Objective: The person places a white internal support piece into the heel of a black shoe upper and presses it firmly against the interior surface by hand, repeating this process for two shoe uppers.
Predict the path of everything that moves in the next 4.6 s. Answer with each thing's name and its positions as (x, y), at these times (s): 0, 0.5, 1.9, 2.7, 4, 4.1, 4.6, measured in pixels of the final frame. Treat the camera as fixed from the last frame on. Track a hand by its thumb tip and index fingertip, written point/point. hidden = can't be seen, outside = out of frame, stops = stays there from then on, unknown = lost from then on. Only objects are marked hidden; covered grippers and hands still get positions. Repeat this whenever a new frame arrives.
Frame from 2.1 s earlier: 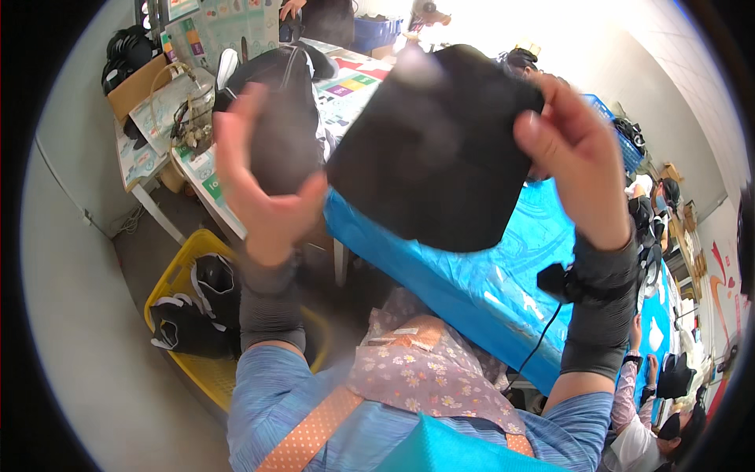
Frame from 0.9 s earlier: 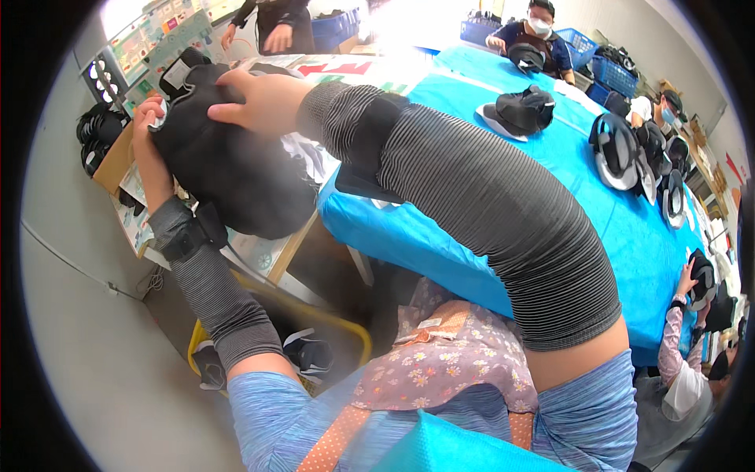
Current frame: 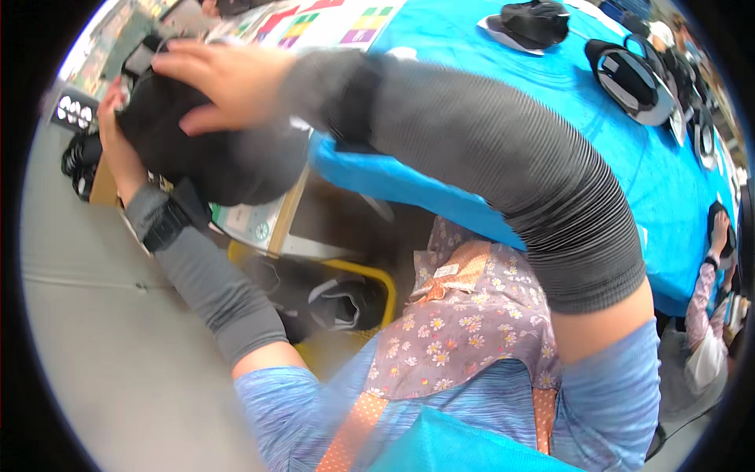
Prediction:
black shoe upper: (171, 118) (139, 115) stops
black shoe upper: (527, 26) (527, 26) (527, 26) (512, 10) (589, 162) stops
left hand: (112, 98)/(125, 84) (71, 208)/(60, 195) (461, 138)/(465, 126) (471, 131)/(466, 111) (404, 110)/(383, 94) (403, 112)/(383, 95) (399, 116)/(386, 100)
right hand: (185, 131)/(160, 64) (531, 224)/(528, 216) (515, 54)/(518, 55) (543, 18)/(542, 17) (583, 242)/(571, 245) (581, 244)/(569, 249) (622, 251)/(612, 257)

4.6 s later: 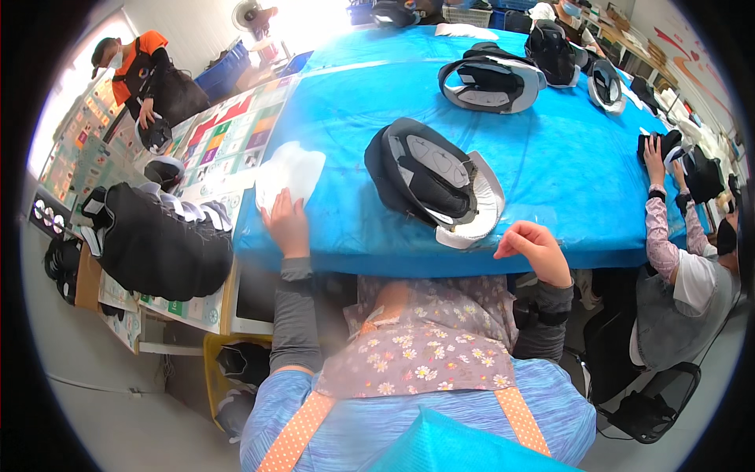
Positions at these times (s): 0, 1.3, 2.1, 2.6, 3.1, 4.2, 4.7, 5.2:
black shoe upper: (433, 183) (433, 183) (433, 183) (415, 209) (386, 265) stops
white heel support piece: (297, 175) (418, 203) (460, 186) (450, 165) (380, 209) (375, 205) stops
left hand: (300, 200)/(287, 190) (396, 203)/(404, 170) (423, 221)/(438, 166) (379, 155)/(385, 134) (353, 200)/(370, 182) (363, 198)/(378, 184) (361, 197)/(379, 186) (371, 200)/(365, 189)
right hand: (510, 231)/(504, 242) (429, 216)/(437, 211) (456, 214)/(481, 186) (441, 201)/(480, 164) (374, 254)/(414, 222) (368, 246)/(412, 217) (372, 239)/(411, 215) (363, 241)/(402, 212)

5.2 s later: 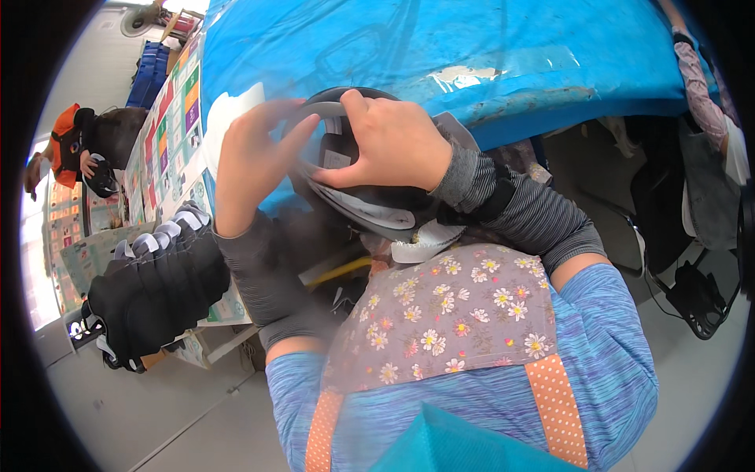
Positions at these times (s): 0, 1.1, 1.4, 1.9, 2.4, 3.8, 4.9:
black shoe upper: (372, 186) (383, 175) (387, 145) (373, 155) (371, 162) (388, 164) (376, 155)
left hand: (308, 121)/(298, 110) (326, 107)/(310, 92) (331, 131)/(258, 72) (313, 117)/(326, 75) (332, 100)/(333, 73) (313, 119)/(312, 109) (317, 124)/(311, 127)
right hand: (322, 176)/(357, 113) (345, 82)/(347, 69) (384, 54)/(379, 45) (368, 68)/(367, 63) (372, 65)/(370, 61) (390, 86)/(398, 76) (391, 107)/(410, 108)

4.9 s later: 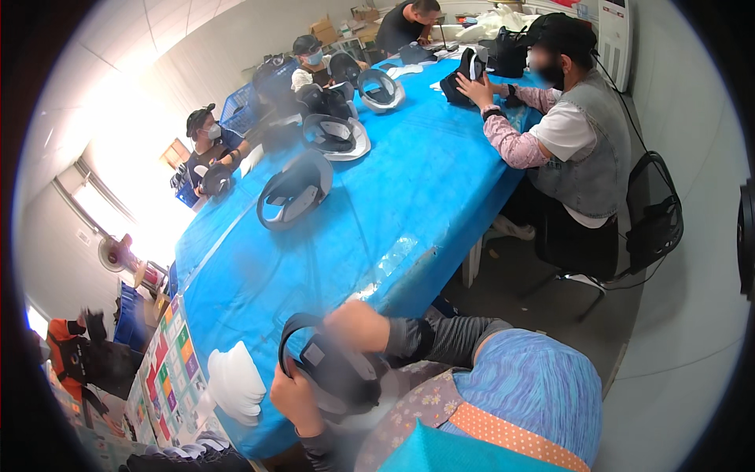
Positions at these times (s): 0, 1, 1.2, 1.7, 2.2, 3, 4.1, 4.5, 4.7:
black shoe upper: (334, 368) (321, 360) (313, 359) (318, 351) (313, 352) (308, 324) (185, 444) hidden hidden
left hand: (289, 359)/(287, 362) (284, 352)/(282, 349) (273, 350)/(273, 341) (276, 340)/(274, 327) (268, 348)/(270, 340) (309, 334)/(298, 329) outside outside outside
right hand: (327, 335)/(339, 331) (313, 341)/(329, 332) (323, 286)/(314, 293) (324, 275)/(314, 297) (332, 276)/(336, 291) (320, 328)/(321, 303) (164, 407)/(167, 395) unknown

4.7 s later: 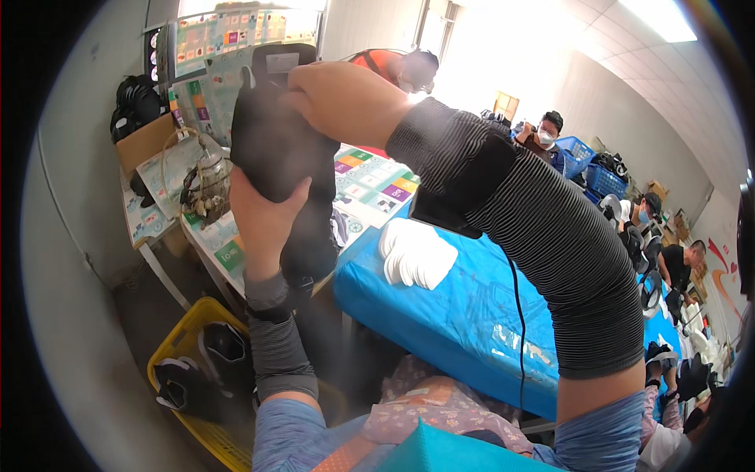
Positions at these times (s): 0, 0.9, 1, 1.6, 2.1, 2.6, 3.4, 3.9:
black shoe upper: (281, 127) (286, 148) (279, 143) (278, 136) stops
white heel support piece: hidden hidden hidden (432, 254) (432, 254) (432, 254) (435, 251) (494, 339)
left hand: (304, 179)/(257, 151) (262, 88)/(268, 89) (260, 82)/(267, 84) (212, 96)/(212, 84) (436, 284)/(441, 256) (427, 278)/(427, 253) (424, 256)/(422, 250) (476, 309)/(478, 307)
right hand: (288, 105)/(302, 98) (302, 115)/(305, 114) (296, 110)/(299, 103) (434, 382)/(423, 352) (485, 398)/(475, 379) (488, 394)/(480, 379) (498, 379)/(492, 369) (518, 355)/(535, 332)

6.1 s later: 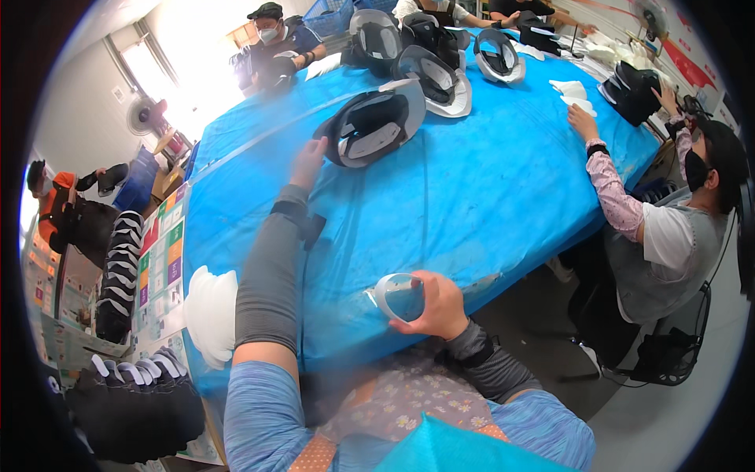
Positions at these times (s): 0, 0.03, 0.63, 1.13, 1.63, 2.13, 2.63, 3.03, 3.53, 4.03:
black shoe upper: (373, 124) (372, 124) (321, 300) (319, 306) (332, 359) (334, 359) stops
white heel support piece: (389, 295) (389, 295) (400, 320) (318, 328) (308, 353) (294, 322) stops
left hand: (322, 137)/(325, 144) (328, 138)/(330, 146) (237, 262)/(249, 263) (225, 294)/(243, 276) (245, 330)/(257, 312) (264, 317)/(283, 290) (262, 320)/(282, 291) (263, 320)/(283, 293) (265, 321)/(285, 292) (271, 326)/(280, 301)
right hand: (391, 317)/(414, 274) (392, 316)/(414, 273) (410, 352)/(409, 280) (323, 339)/(330, 308) (312, 369)/(322, 333) (307, 367)/(332, 315) (301, 364)/(326, 318) (301, 362)/(325, 318) (298, 362)/(327, 316) (298, 364)/(321, 318)

